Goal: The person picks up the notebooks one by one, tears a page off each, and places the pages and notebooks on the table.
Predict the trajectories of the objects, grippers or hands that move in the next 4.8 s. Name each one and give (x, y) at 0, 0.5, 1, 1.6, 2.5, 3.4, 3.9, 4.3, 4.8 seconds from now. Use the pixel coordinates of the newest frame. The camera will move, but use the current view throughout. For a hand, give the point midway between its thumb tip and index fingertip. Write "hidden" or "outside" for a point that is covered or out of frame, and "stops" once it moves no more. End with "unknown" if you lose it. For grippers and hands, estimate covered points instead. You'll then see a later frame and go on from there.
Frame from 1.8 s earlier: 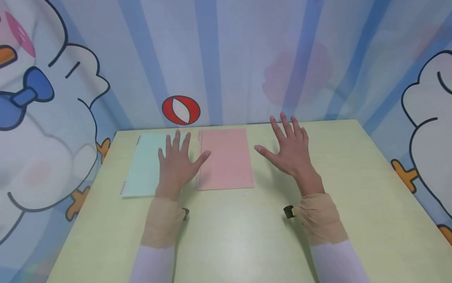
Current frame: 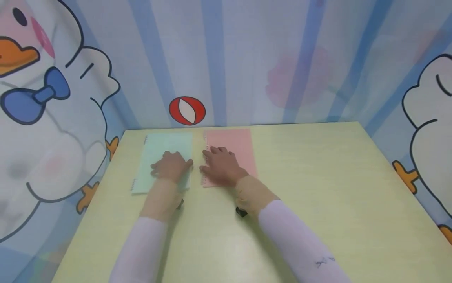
mint green spiral notebook: (162, 161) (189, 164) (195, 164) (178, 163) (175, 168) (171, 169) stops
pink spiral notebook: (230, 157) (270, 157) (290, 158) stops
left hand: (187, 159) (209, 161) (204, 153) (141, 140) unknown
right hand: (205, 157) (240, 159) unknown

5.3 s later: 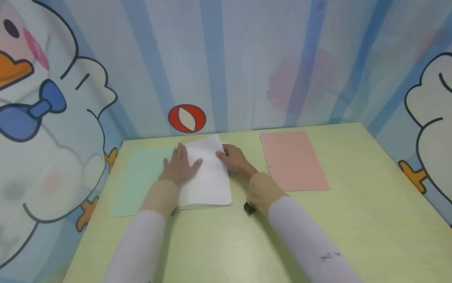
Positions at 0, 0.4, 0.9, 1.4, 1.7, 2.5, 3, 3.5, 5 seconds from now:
blank white notebook page: (203, 173) (204, 172) (204, 171) (199, 171) (201, 174) (201, 165) (201, 163) (206, 168) (245, 162)
left hand: (194, 152) (195, 151) (194, 151) (190, 150) (188, 163) (187, 160) (187, 160) (187, 160) (183, 163)
right hand: (217, 150) (217, 151) (218, 151) (219, 150) (220, 165) (222, 169) (219, 168) (225, 167) (264, 163)

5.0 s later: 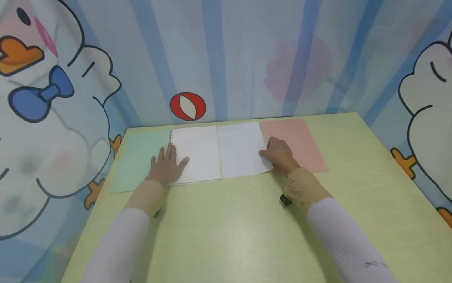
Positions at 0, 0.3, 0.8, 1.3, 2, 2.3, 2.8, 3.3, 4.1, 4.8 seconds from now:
mint green spiral notebook: (171, 157) (171, 157) (171, 157) (171, 157) (171, 157) (171, 157) (171, 156) (173, 155) (190, 152) (192, 155)
right hand: (261, 151) (262, 152) (262, 152) (262, 151) (210, 159) (207, 165) (208, 164) (208, 164) (209, 161) (217, 159)

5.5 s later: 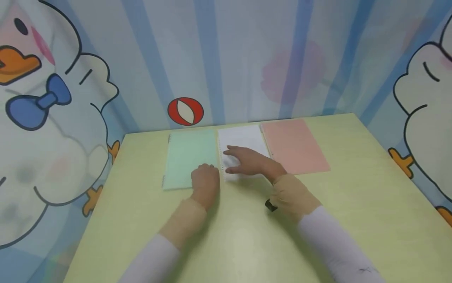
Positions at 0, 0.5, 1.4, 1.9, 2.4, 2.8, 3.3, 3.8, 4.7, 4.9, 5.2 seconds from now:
pink spiral notebook: (295, 145) (295, 145) (295, 145) (295, 145) (295, 146) (295, 145) (297, 144) (289, 146) (275, 153) stops
left hand: (213, 174) (258, 156) (281, 160) (282, 161) unknown
right hand: (225, 160) (278, 134) (310, 149) (311, 147) (309, 150) (310, 147) (312, 143) (280, 131) (271, 139) (287, 136) (296, 143)

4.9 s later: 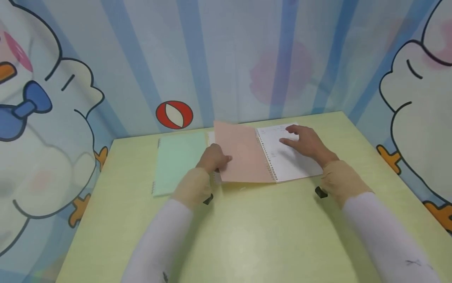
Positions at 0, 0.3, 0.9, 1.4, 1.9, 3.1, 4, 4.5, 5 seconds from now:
left hand: (226, 158) (225, 161) (265, 149) (268, 149) (268, 150) (268, 149) (267, 149) (268, 152) (270, 159)
right hand: (278, 136) (286, 143) (288, 145) (291, 134) (290, 136) (295, 137) (301, 134) (304, 144) (309, 150)

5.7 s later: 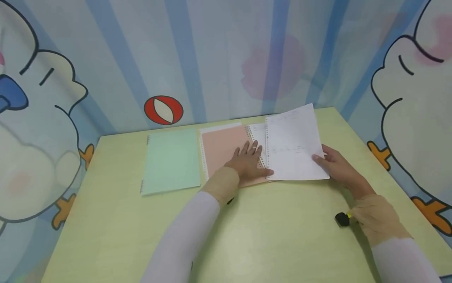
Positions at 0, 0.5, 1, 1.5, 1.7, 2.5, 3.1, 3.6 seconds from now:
white notebook page with handwriting: (295, 146) (307, 137) (332, 136) (329, 142) stops
left hand: (263, 156) (263, 157) (262, 157) (262, 157) (263, 157) (246, 174) (237, 174) (252, 168)
right hand: (305, 149) (321, 139) (343, 134) (345, 140) (340, 137) (267, 165) (267, 168) (256, 168)

